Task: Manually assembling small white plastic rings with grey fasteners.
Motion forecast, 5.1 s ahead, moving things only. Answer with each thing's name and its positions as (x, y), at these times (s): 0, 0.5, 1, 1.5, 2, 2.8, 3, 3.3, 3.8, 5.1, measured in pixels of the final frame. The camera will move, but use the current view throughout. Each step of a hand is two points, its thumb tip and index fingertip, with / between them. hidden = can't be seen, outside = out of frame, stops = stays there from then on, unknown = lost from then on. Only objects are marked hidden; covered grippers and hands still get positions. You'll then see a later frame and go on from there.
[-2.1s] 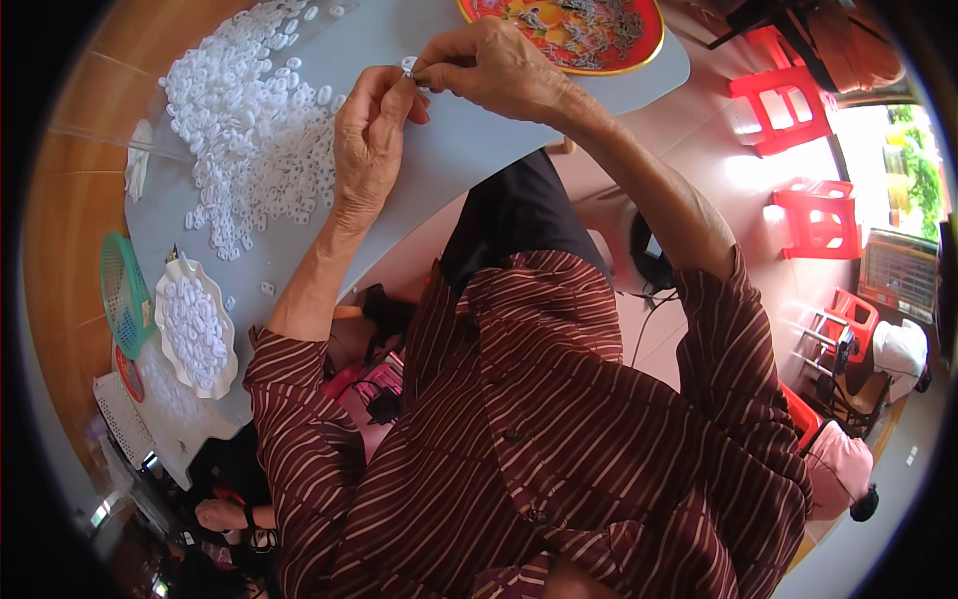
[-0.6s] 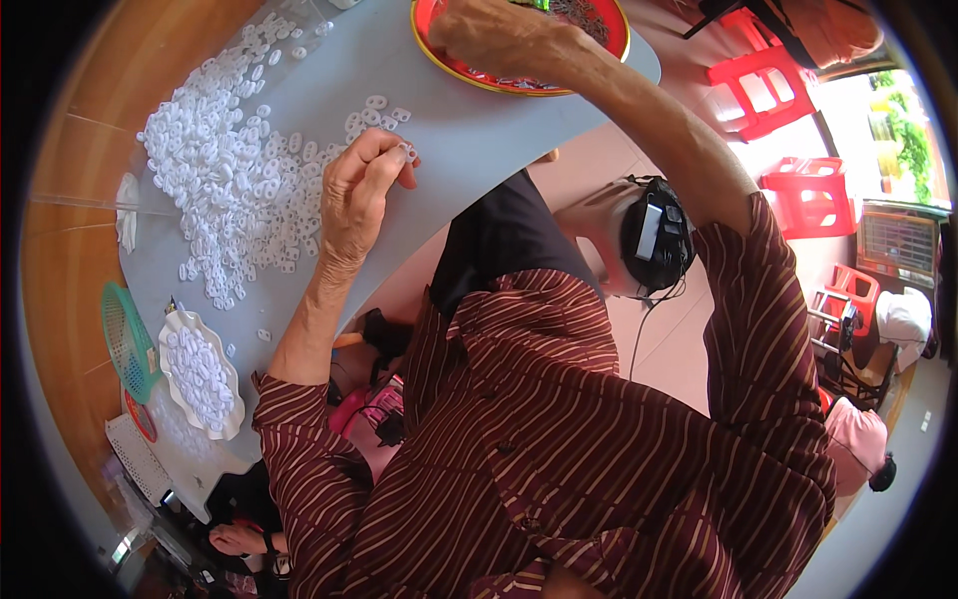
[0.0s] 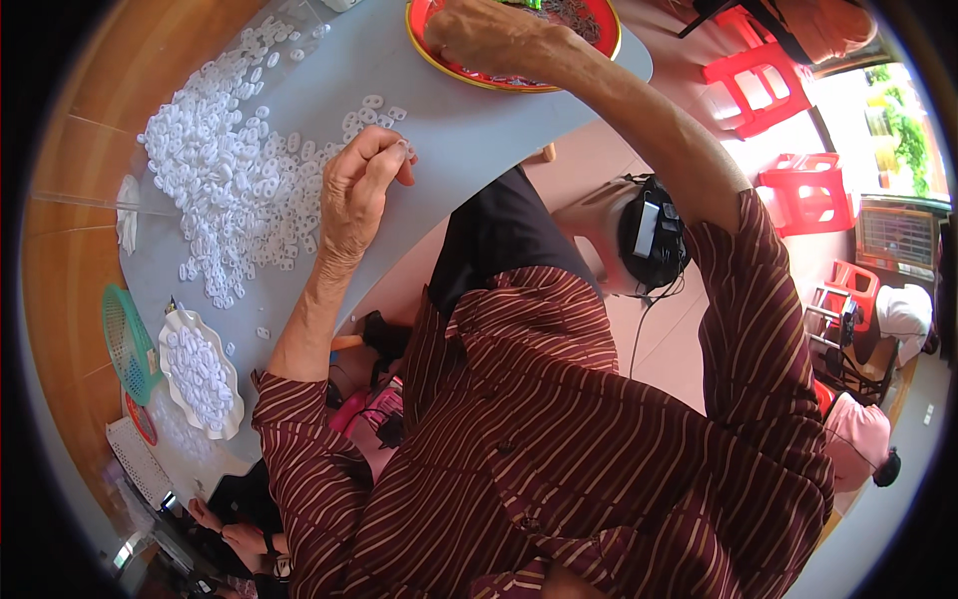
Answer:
white oval plastic base with holes: (406, 147) (386, 143) (391, 143) (396, 141) (402, 143) stops
small grey metal fastener: hidden (388, 100) (401, 129) (398, 130) (402, 132) (406, 135) (406, 136) (402, 131) (399, 130) hidden
left hand: (395, 147)/(406, 158) (374, 138)/(390, 148) (377, 139)/(393, 148) (380, 140)/(396, 147) (387, 141)/(397, 150) (395, 147)/(400, 149) stops
right hand: (438, 41)/(445, 40) (407, 96)/(409, 96) (411, 116)/(404, 125) (408, 121)/(396, 112) (411, 126)/(404, 117) (412, 132)/(407, 122) (415, 130)/(409, 120) (413, 127)/(408, 125) (406, 125)/(418, 138) (412, 124)/(417, 140)

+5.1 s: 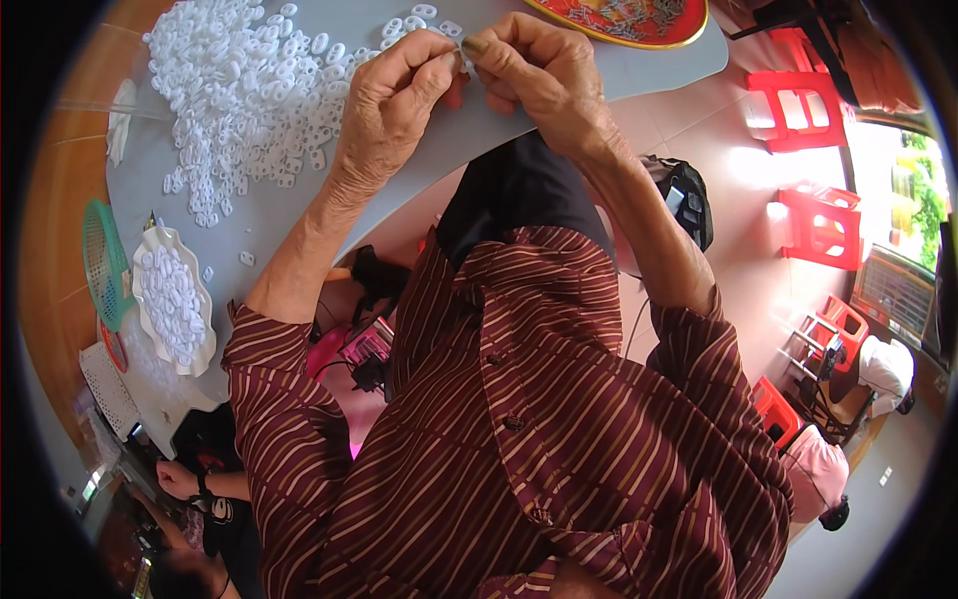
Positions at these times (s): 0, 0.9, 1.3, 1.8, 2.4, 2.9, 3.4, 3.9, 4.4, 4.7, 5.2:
white oval plastic base with holes: (464, 63) (457, 44) (474, 32) (480, 35) (462, 45) (461, 52) (461, 41) (459, 55) (463, 66) (464, 56) (475, 50)
white oval plastic cap: hidden (421, 15) (445, 27) (461, 41) (450, 28) (467, 39) (464, 34) (460, 49) (464, 63) (466, 54) (475, 46)
left hand: (450, 59)/(457, 62) (420, 14)/(413, 7) (442, 29)/(449, 33) (459, 44)/(464, 34) (439, 11)/(447, 34) (465, 22)/(448, 43) (453, 30)/(443, 50) (443, 36)/(438, 39) (445, 48)/(438, 67) (448, 45)/(444, 68) (459, 58)/(458, 73)
right hand: (474, 42)/(472, 62) (466, 51)/(462, 57) (490, 33)/(471, 34) (500, 25)/(478, 29) (476, 46)/(468, 32) (472, 51)/(471, 27) (470, 52)/(470, 26) (453, 75)/(462, 38) (461, 81)/(477, 65) (459, 70)/(472, 60) (483, 52)/(471, 49)

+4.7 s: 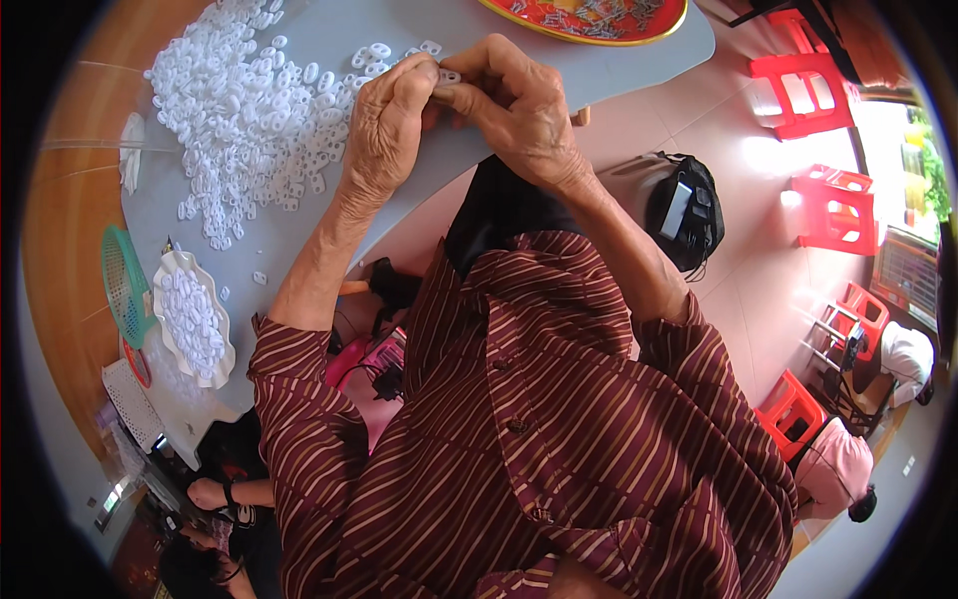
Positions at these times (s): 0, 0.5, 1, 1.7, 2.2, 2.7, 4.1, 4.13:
left hand: (430, 67)/(432, 89) (443, 78)/(445, 92) (473, 87)/(469, 106) (478, 101)/(475, 105) (479, 99)/(472, 110) (480, 98)/(473, 108) (427, 63)/(437, 80) (427, 65)/(437, 83)
right hand: (444, 90)/(456, 79) (465, 71)/(455, 68) outside (373, 43)/(367, 43) (400, 38)/(388, 40) (409, 36)/(401, 34) (444, 56)/(436, 51) (441, 60)/(435, 53)

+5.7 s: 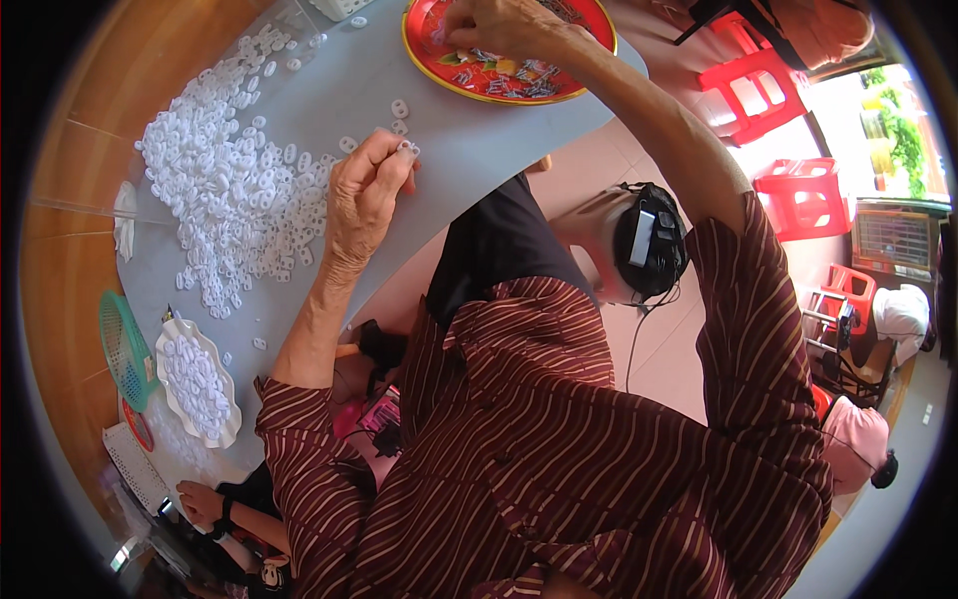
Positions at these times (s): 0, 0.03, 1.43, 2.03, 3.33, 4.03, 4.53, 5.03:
small grey metal fastener: hidden hidden (401, 73) (399, 133) (408, 143) (408, 146) (407, 136) hidden
right hand: (454, 31)/(455, 32) (453, 28)/(455, 30) (420, 70)/(414, 67) (414, 132)/(400, 129) (423, 146)/(407, 118) (422, 147)/(412, 125) (416, 130)/(418, 133) (420, 118)/(419, 125)

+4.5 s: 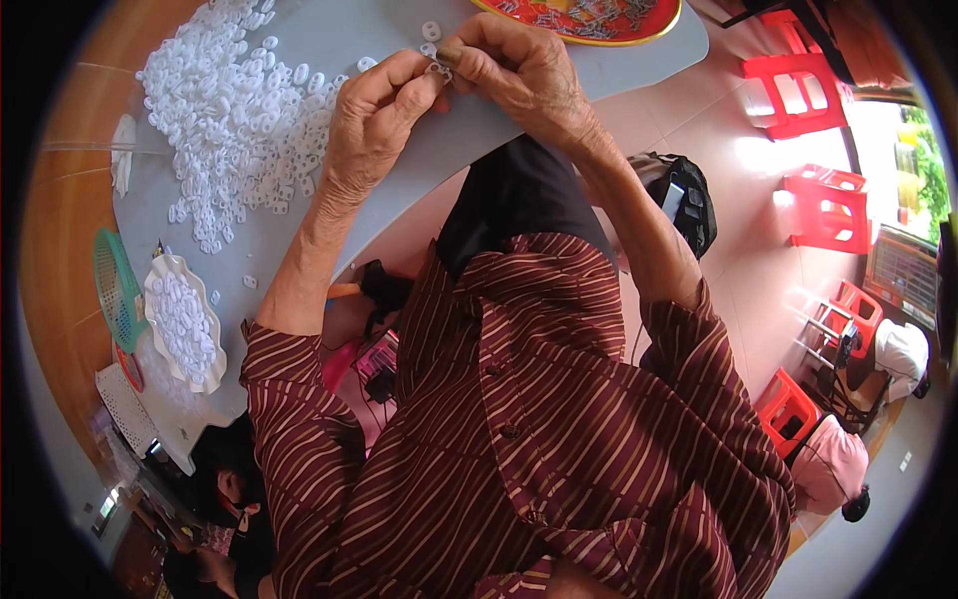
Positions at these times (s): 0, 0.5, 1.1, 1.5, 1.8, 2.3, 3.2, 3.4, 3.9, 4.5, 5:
white oval plastic base with holes: (440, 72) (441, 61) (433, 64) (443, 62) (433, 76) (433, 66) (444, 39) (444, 36) (445, 33) (446, 49) (447, 60)
white oval plastic cap: hidden hidden outside outside outside (389, 11) (425, 21) (436, 23) (450, 25) (449, 43) (450, 55)
left hand: (435, 76)/(442, 85) (430, 66)/(439, 74) (424, 70)/(426, 73) outside outside (374, 15)/(378, 3) (406, 19)/(423, 29) (417, 20)/(430, 36) (434, 25)/(429, 44) (430, 32)/(425, 40) (425, 47)/(424, 45)
right hand: (448, 56)/(449, 61) (455, 42)/(452, 52) (447, 61)/(450, 58) (449, 70)/(451, 69) (439, 85)/(448, 80) (443, 79)/(443, 74) (454, 47)/(448, 26) (456, 45)/(451, 21) (457, 40)/(449, 16) (435, 69)/(441, 37) (445, 73)/(456, 54)

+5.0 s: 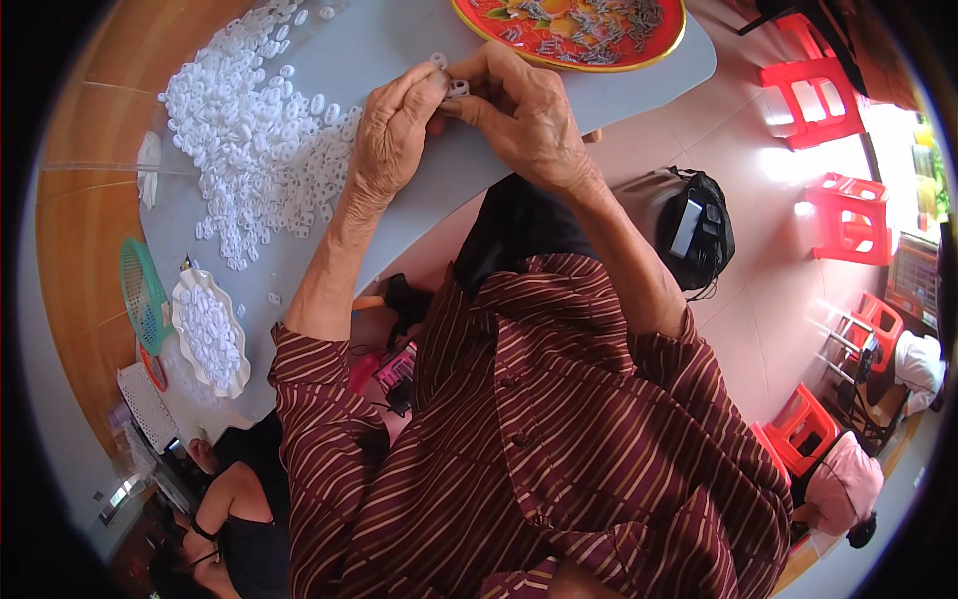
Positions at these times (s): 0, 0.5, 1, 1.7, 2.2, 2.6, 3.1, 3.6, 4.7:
left hand: (436, 76)/(437, 72) (445, 73)/(457, 94) (460, 82)/(462, 94) (525, 142)/(512, 136) (513, 148)/(502, 137) (515, 150)/(503, 138) (517, 149)/(504, 139) (519, 143)/(505, 135) (429, 81)/(432, 74)
right hand: (455, 102)/(465, 83) (456, 101)/(466, 85) (479, 78)/(471, 71) outside outside outside outside outside (472, 101)/(469, 90)

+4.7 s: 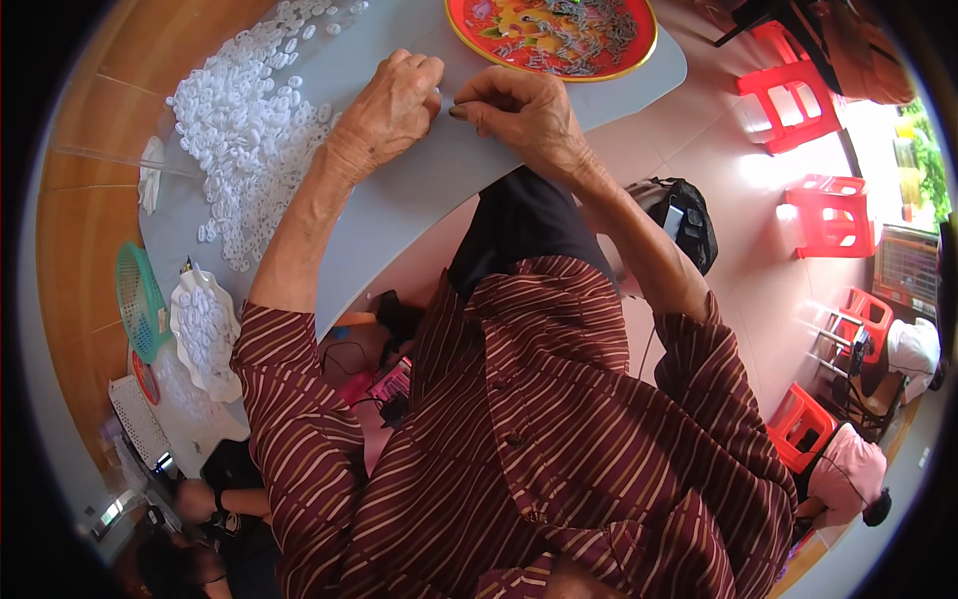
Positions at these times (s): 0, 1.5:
left hand: (424, 95)/(427, 89) (445, 105)/(454, 107)
right hand: (464, 112)/(462, 103) (465, 85)/(460, 65)

